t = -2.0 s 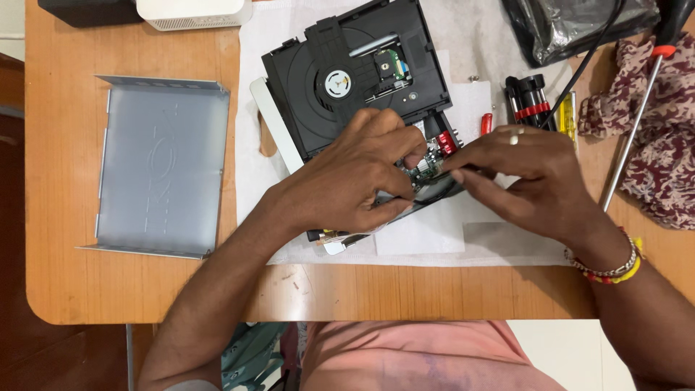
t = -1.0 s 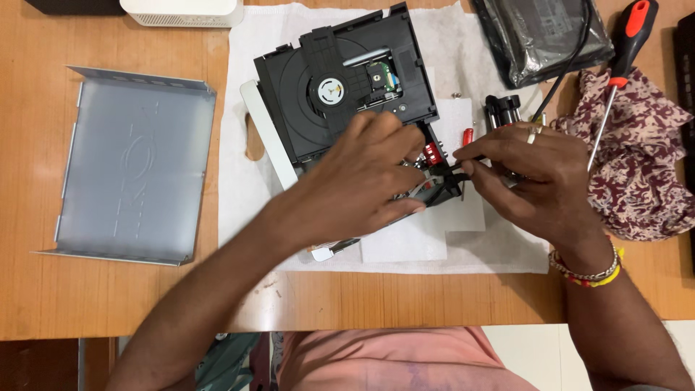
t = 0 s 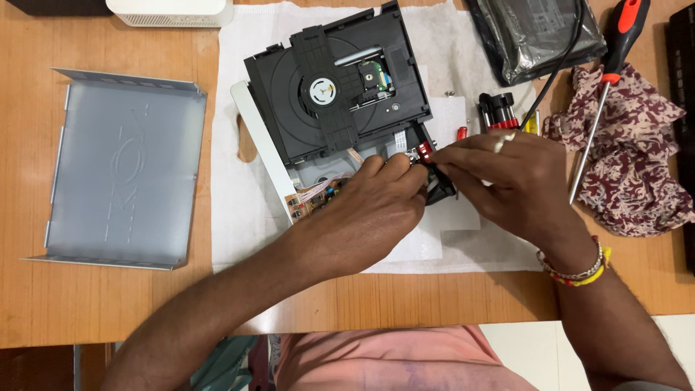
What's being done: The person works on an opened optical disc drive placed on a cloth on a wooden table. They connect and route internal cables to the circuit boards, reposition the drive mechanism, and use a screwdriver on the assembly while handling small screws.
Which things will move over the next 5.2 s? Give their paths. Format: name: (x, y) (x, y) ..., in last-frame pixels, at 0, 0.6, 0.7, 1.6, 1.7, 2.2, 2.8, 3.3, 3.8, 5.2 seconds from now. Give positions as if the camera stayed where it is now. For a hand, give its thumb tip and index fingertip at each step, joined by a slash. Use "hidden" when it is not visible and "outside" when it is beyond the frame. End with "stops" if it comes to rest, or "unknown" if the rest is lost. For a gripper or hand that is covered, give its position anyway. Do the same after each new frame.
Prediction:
small black cleaning brush: (432, 163) (465, 181) (458, 184) (435, 179) (430, 185) (424, 177) (415, 156) (410, 167) (401, 168) (403, 174)
left hand: (401, 211)/(397, 211) (400, 181)/(402, 178) (407, 168)/(411, 155) (411, 162)/(441, 99) (400, 161)/(436, 110) (396, 192)/(383, 182) (382, 204)/(367, 186) (388, 219)/(386, 175) (389, 221)/(389, 170) (393, 228)/(385, 191)
right hand: (440, 163)/(437, 154) (488, 166)/(481, 163) (481, 176)/(477, 177) (450, 180)/(444, 176) (445, 193)/(437, 187) (444, 180)/(437, 181) (437, 164)/(425, 152) (432, 171)/(424, 158) (424, 173)/(416, 167) (427, 175)/(418, 165)

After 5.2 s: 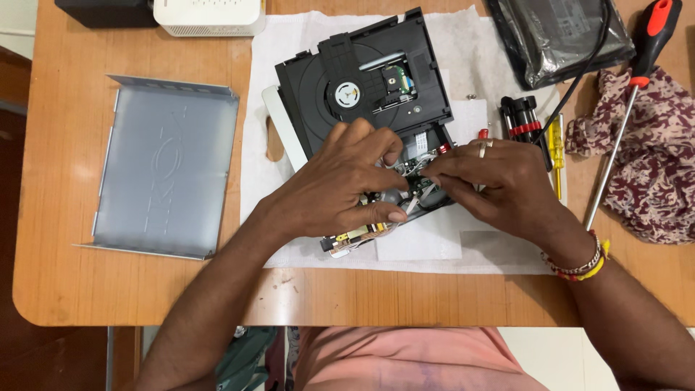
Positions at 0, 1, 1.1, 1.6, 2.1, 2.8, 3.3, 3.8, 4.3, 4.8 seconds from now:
small black cleaning brush: (418, 178) (410, 155) (406, 156) (440, 178) (395, 198) (443, 187) (436, 187) (437, 179) (433, 185) (441, 192)
left hand: (407, 228)/(401, 194) (405, 219)/(393, 200) (405, 215)/(388, 199) (389, 157)/(418, 148) (426, 150)/(448, 102) (397, 188)/(407, 194) (408, 214)/(401, 200) (402, 228)/(412, 206) (395, 226)/(408, 221) (394, 225)/(403, 221)
right hand: (442, 180)/(433, 169) (428, 158)/(417, 146) (422, 162)/(411, 150) (460, 177)/(454, 169) (419, 198)/(404, 195) (462, 183)/(458, 173) (450, 191)/(445, 181) (451, 179)/(450, 169) (448, 189)/(440, 177) (449, 190)/(443, 186)

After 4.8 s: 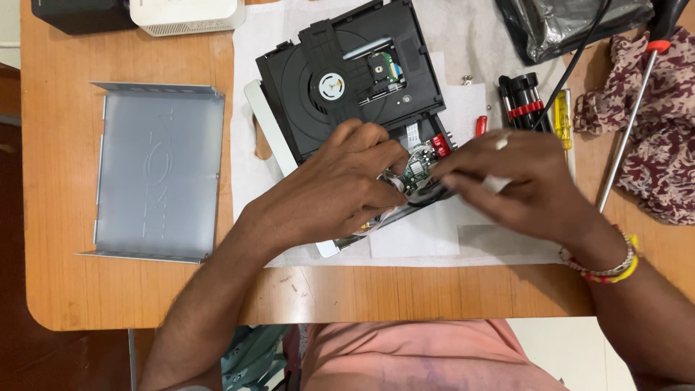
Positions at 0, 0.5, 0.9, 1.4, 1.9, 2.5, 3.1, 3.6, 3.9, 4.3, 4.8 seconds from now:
black power cord: (566, 78) (566, 78) (566, 78) (572, 66) (571, 66) (564, 83) (574, 89) (555, 95) (547, 99) (552, 92) (559, 92)
left hand: (384, 217)/(394, 212) (421, 202)/(423, 196) (456, 202)/(443, 186) (449, 202)/(460, 140) (453, 190)/(458, 124) (432, 231)/(438, 214) (411, 226)/(409, 204) (401, 234)/(406, 204) (403, 228)/(406, 199) (415, 221)/(418, 181) (419, 208)/(431, 173)
right hand: (442, 177)/(434, 174) (551, 100)/(532, 113) (467, 195)/(465, 156) (474, 182)/(468, 160) (475, 178)/(463, 161) (490, 212)/(482, 191) (479, 184)/(476, 165) (455, 196)/(434, 171) (452, 201)/(448, 174) (478, 207)/(476, 192) (475, 205)/(471, 194)

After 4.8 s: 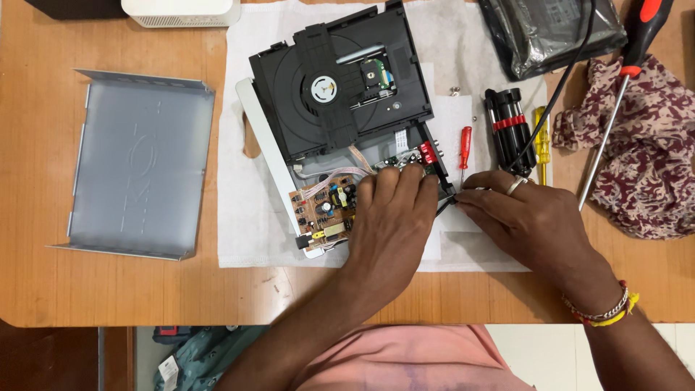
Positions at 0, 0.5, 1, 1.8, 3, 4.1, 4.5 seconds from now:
left hand: (414, 210)/(428, 175) (415, 211)/(425, 181) (398, 235)/(402, 211) (415, 185)/(420, 187) (426, 183)/(417, 189) stops
right hand: (468, 209)/(464, 198) (471, 206)/(468, 190) (452, 193)/(445, 177) (464, 181)/(463, 169) (443, 198)/(443, 183) stops

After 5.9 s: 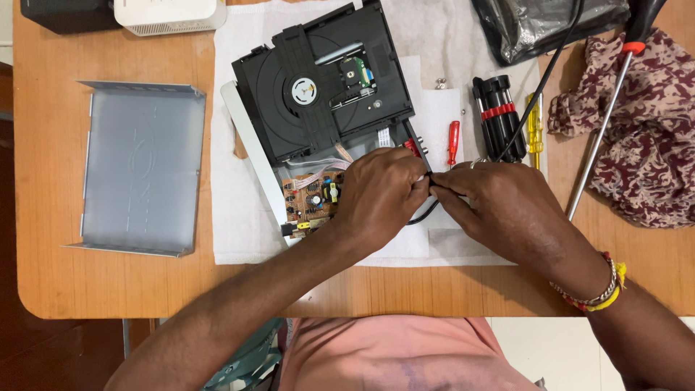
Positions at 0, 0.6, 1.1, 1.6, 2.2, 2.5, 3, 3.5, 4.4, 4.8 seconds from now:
small black cleaning brush: hidden hidden hidden hidden hidden (472, 192) (484, 205) (494, 211) (473, 195) (421, 190)
black power cord: (541, 88) (541, 87) (541, 87) (551, 86) (556, 89) stops
left hand: (422, 180)/(414, 186) (423, 180)/(415, 187) (423, 183)/(417, 188) (417, 179)/(414, 171) (402, 208)/(402, 198) (409, 213)/(401, 181) (434, 205)/(416, 178) (440, 222)/(437, 219) (415, 271)/(415, 258) (405, 276)/(408, 261)
right hand: (440, 197)/(439, 185) (440, 197)/(439, 185) (439, 197)/(439, 185) (444, 190)/(441, 164) (461, 187)/(437, 170) (491, 208)/(475, 184) (505, 203)/(511, 189) (510, 202)/(520, 186) (490, 198)/(488, 183) (439, 198)/(426, 186)

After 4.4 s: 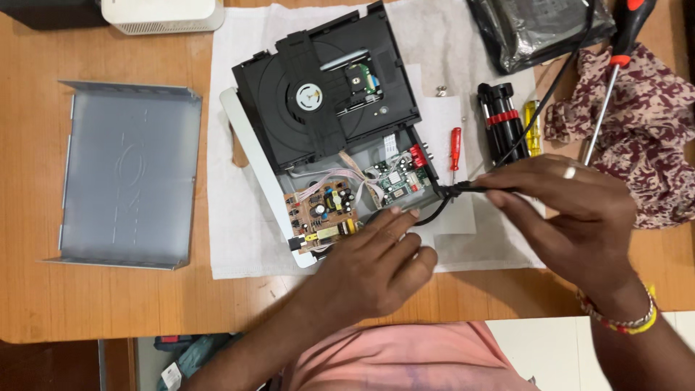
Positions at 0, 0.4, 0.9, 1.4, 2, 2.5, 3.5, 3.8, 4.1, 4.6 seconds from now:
small black cleaning brush: (476, 189) (424, 186) (417, 184) (409, 196) (407, 201) (414, 190) (388, 185) (394, 185) (390, 184) (410, 166)
left hand: (419, 264)/(420, 251) (409, 270)/(413, 254) (404, 256)/(408, 239) (403, 258)/(401, 235) (391, 227)/(400, 203) (371, 207)/(375, 204) (365, 209)/(375, 204) (354, 192)/(376, 150) (350, 194)/(374, 147) (349, 197)/(375, 154)
right hand: (491, 191)/(490, 177) (441, 193)/(430, 181) (435, 191)/(428, 180) (434, 201)/(420, 192) (428, 207)/(417, 195) (432, 195)/(422, 179) (415, 192)/(401, 188) (409, 187)/(401, 178) (413, 194)/(401, 182) (427, 183)/(420, 176)

